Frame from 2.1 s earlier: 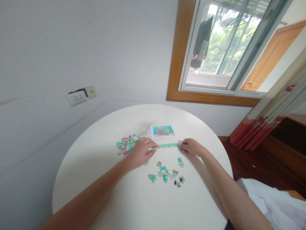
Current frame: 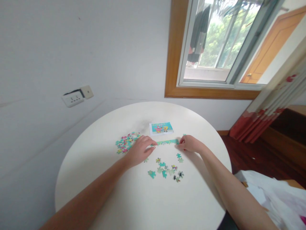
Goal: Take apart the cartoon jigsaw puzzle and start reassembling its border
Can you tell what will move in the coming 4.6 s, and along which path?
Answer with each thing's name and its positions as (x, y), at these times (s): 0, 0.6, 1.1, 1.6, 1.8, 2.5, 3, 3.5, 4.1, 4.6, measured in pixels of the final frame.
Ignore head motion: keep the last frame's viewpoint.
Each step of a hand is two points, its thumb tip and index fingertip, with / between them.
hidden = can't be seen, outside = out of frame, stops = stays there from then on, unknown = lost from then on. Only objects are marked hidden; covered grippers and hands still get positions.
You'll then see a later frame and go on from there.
teal puzzle edge piece: (185, 135) (185, 135) (185, 135) (185, 135) (185, 135) (185, 135) (186, 136) (184, 145) (183, 144) (180, 146)
right hand: (178, 146)/(181, 149) (179, 146)/(181, 149) (179, 146)/(183, 150) (183, 142)/(179, 143) (183, 143)/(179, 144) (192, 137)/(187, 134) (190, 138)/(186, 137) (189, 147)/(185, 146) (186, 144)/(185, 144) (182, 146)/(180, 146)

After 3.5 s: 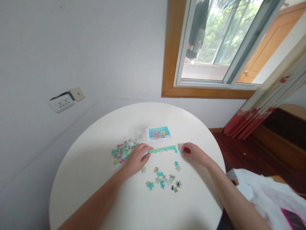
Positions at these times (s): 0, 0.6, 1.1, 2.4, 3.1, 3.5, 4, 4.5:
right hand: (186, 154)/(183, 153) (183, 152)/(183, 151) (180, 153)/(178, 153) (183, 157)/(178, 155) (181, 164)/(176, 161) (173, 170)/(169, 168) (165, 177)/(163, 174) (168, 177)/(165, 179)

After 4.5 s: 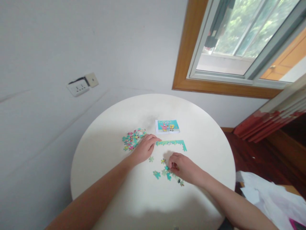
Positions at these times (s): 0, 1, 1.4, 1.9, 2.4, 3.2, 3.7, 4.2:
plain turquoise puzzle piece: (158, 175) (158, 175) (158, 175) (160, 174) (166, 153) (156, 144) (157, 148) (158, 148)
left hand: (154, 143)/(162, 141) (157, 145)/(162, 142) (157, 145)/(162, 142) (157, 145)/(162, 142) (160, 147)/(164, 145) (155, 142)/(154, 145) (155, 145)/(154, 146) (155, 146)/(155, 147)
right hand: (174, 169)/(171, 170) (171, 167)/(166, 165) (164, 175)/(160, 169) (163, 176)/(161, 174) (170, 154)/(169, 155) (171, 149)/(167, 149) (168, 154)/(162, 154) (167, 154)/(162, 154)

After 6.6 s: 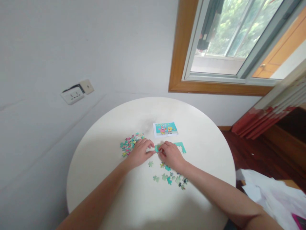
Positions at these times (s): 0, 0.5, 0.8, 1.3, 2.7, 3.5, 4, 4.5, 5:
plain turquoise puzzle piece: (157, 150) (157, 151) (158, 149) (163, 147) (187, 141) stops
right hand: (161, 153)/(159, 151) (161, 153)/(159, 152) (161, 152)/(159, 150) (164, 147)/(165, 150) (174, 169)/(171, 171) (173, 169)/(169, 171) (175, 165)/(170, 165) (175, 183)/(171, 179) (191, 169)/(183, 171)

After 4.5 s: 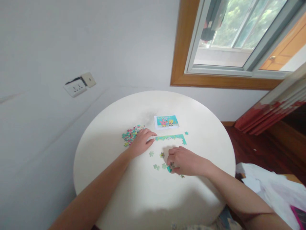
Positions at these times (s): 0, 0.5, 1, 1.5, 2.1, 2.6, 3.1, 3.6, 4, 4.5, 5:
plain turquoise puzzle piece: (186, 133) (186, 133) (186, 133) (186, 133) (186, 133) (186, 133) (188, 132) (188, 131) (188, 129) (188, 129) (163, 138)
right hand: (174, 171)/(170, 167) (190, 158)/(182, 161) (187, 153)/(180, 155) (194, 149)/(187, 150) (185, 151)/(180, 151) (193, 134)/(189, 131) (191, 134)/(188, 133) (190, 133)/(189, 132) (190, 133)/(186, 131) (190, 130)/(187, 132) (166, 139)/(166, 142)

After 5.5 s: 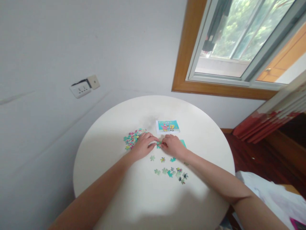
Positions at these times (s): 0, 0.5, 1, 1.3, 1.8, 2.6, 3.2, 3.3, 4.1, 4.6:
plain turquoise puzzle piece: (159, 146) (159, 146) (159, 146) (159, 146) (159, 146) (159, 145) (168, 140) (174, 135) (188, 134) (188, 134)
right hand: (161, 144)/(163, 145) (163, 148)/(162, 146) (161, 148)/(161, 145) (161, 148)/(160, 145) (161, 148)/(159, 145) (161, 148)/(159, 146) (170, 142)/(168, 142) (177, 137)/(174, 136) (184, 155)/(179, 155) (177, 162)/(174, 161)

